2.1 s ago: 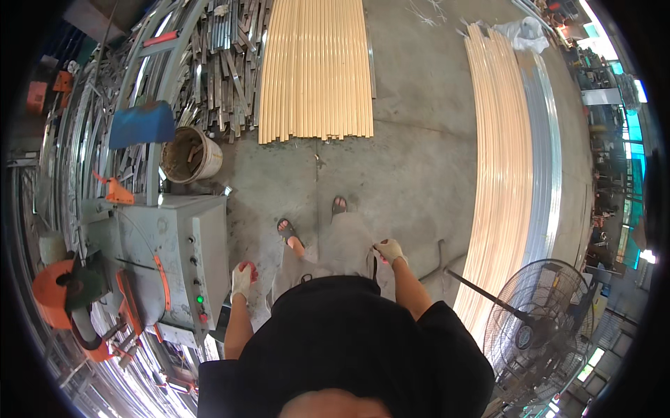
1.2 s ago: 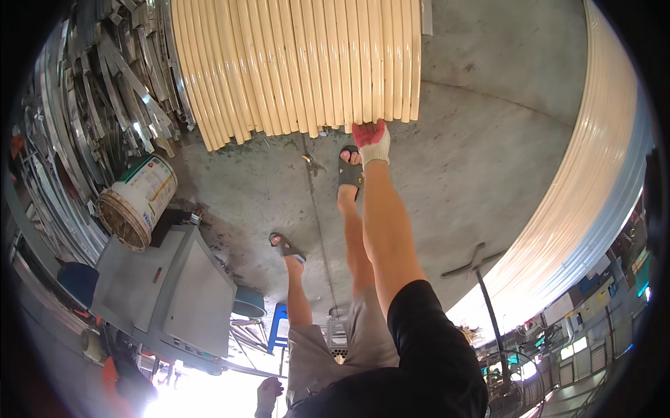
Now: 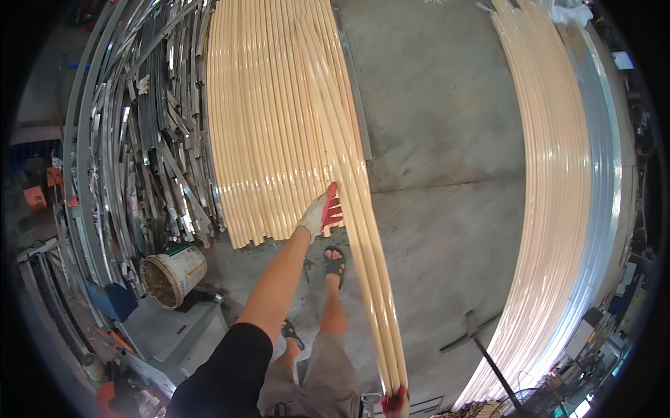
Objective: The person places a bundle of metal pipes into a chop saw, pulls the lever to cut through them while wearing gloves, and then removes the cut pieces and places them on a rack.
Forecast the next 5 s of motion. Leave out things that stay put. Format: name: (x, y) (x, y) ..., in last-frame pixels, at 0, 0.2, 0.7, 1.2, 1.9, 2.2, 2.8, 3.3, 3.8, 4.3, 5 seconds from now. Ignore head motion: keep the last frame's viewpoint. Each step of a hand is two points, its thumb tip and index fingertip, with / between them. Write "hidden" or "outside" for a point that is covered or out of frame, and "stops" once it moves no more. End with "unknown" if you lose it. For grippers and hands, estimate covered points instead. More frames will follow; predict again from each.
bundle of long beige metal pipes: (353, 199) (359, 205) (234, 142) (91, 259) (204, 415) (194, 398) (184, 373) (180, 357) (187, 366) (177, 367) (178, 373)
left hand: (334, 188)/(343, 195) (358, 183)/(370, 186) (280, 279)/(279, 237) (170, 411)/(166, 396) outside outside outside outside/(197, 413) outside/(200, 412) outside/(201, 415) outside/(201, 417)
right hand: (403, 388)/(394, 387) (403, 414)/(400, 413) (434, 323)/(452, 313) outside/(103, 408) outside (168, 403)/(164, 404) (154, 377)/(142, 377) (160, 378)/(149, 370) (167, 392)/(156, 381) (216, 407)/(220, 405) (211, 385)/(207, 379)

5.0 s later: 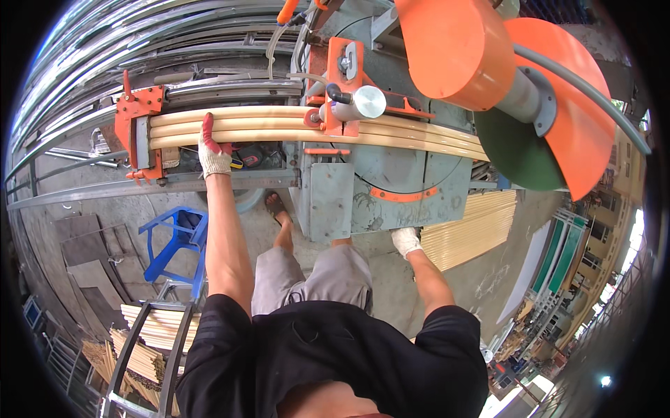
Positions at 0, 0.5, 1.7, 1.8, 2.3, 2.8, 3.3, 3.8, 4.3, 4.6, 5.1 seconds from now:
bundle of long beige metal pipes: (361, 130) (373, 115) (408, 147) stops
orange chop saw head with lever: (544, 104) (544, 104) (520, 181) (524, 182) (523, 201) (517, 202) (511, 206) (510, 210) (510, 214) (509, 222) (511, 230)
left hand: (207, 116)/(208, 113) (200, 115)/(216, 109) (495, 380)/(517, 376) (508, 378)/(527, 372) (502, 375)/(506, 364) (498, 375)/(505, 368) (497, 370)/(502, 365) (493, 373)/(498, 367) (488, 370)/(494, 364) (485, 369)/(492, 363) (482, 368)/(488, 363)

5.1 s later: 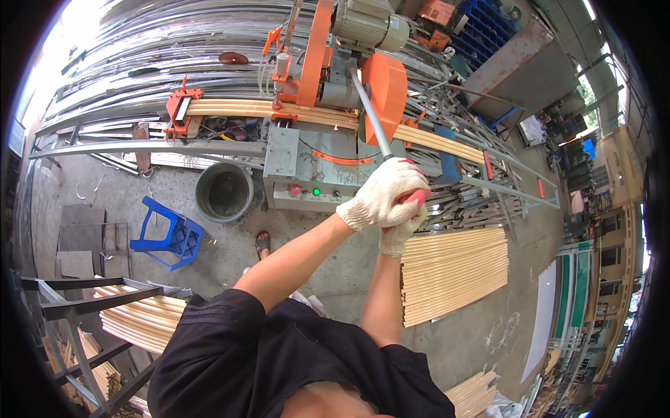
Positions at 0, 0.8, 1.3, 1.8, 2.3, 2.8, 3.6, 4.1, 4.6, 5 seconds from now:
bundle of short beige metal pipes: hidden hidden hidden (275, 104) (276, 110) (284, 110) (276, 114) (215, 176) (198, 216) (207, 253)
orange chop saw head with lever: (381, 98) (383, 98) (384, 86) (384, 56) (383, 31) (386, 39) stops
left hand: (417, 203)/(423, 195) (410, 211)/(419, 203) (381, 198)/(395, 161) (244, 159)/(240, 142) (241, 123)/(252, 105) (237, 118)/(250, 103) (241, 118)/(249, 112) (163, 228)/(160, 212) (205, 235)/(199, 232) (217, 265)/(209, 265)
right hand: (410, 199)/(405, 192) (399, 207)/(394, 208) (411, 186)/(403, 183) unknown

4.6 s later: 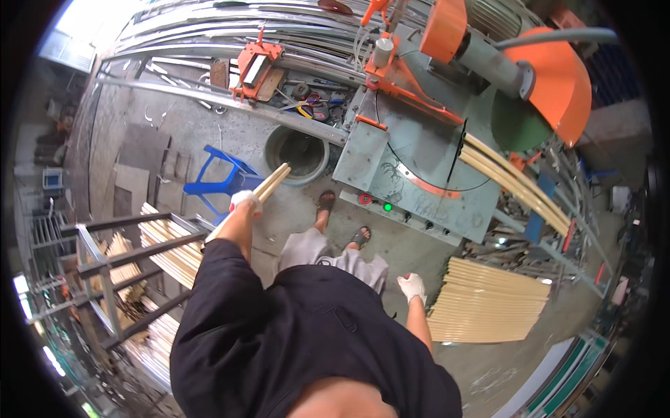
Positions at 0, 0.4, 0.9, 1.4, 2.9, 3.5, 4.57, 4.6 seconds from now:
bundle of short beige metal pipes: (249, 201) (250, 237) (250, 331) (178, 286) (184, 276) hidden hidden hidden
left hand: (255, 214)/(251, 207) (260, 245)/(253, 240) (291, 362)/(281, 364) (208, 286)/(205, 293) (196, 271)/(190, 270) (293, 249)/(299, 243) (466, 167)/(474, 158) (464, 166)/(470, 159)
right hand: (400, 277)/(406, 279) (404, 274)/(406, 276) (381, 250)/(384, 251) (327, 247)/(335, 248) (317, 261)/(324, 264) (360, 324)/(361, 328) (380, 310)/(376, 311) (382, 309)/(378, 310)

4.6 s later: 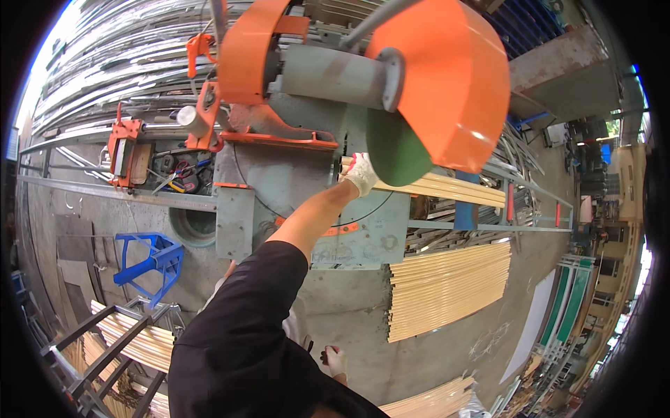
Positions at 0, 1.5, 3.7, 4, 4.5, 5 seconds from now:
bundle of long beige metal pipes: (429, 185) (195, 156) (236, 153) stops
orange chop saw head with lever: (429, 89) (429, 89) hidden (397, 187) (403, 255) (371, 247)
left hand: (359, 186)/(364, 175) (182, 172)/(184, 139) (190, 299)/(171, 283) (203, 318)/(193, 301) outside outside
right hand: (326, 348)/(323, 349) (287, 309)/(289, 311) unknown

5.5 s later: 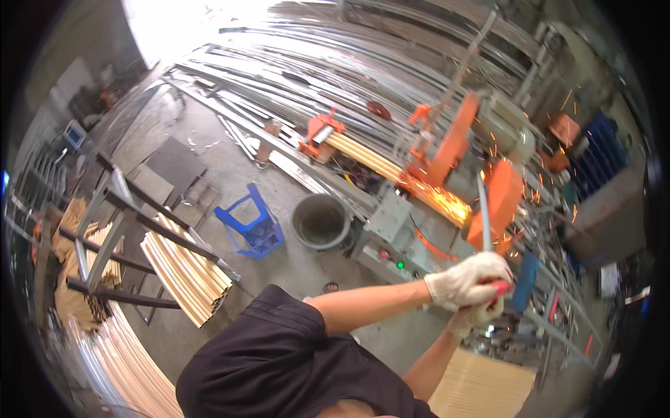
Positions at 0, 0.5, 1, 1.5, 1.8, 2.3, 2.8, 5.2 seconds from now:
orange chop saw head with lever: (498, 204) (487, 196) (486, 193) (488, 193) (488, 193) (490, 195) (491, 195) hidden
left hand: (497, 287)/(502, 284) (488, 294)/(499, 287) (481, 295)/(495, 289) (477, 297)/(492, 291) (474, 297)/(490, 292) (472, 298)/(488, 294) (463, 301)/(482, 296) unknown
right hand: (489, 285)/(489, 277) (480, 297)/(486, 293) (475, 299)/(479, 297) (472, 301)/(472, 300) (469, 296)/(463, 300) (466, 295)/(462, 302) (456, 299)/(453, 310) (508, 260)/(514, 256)

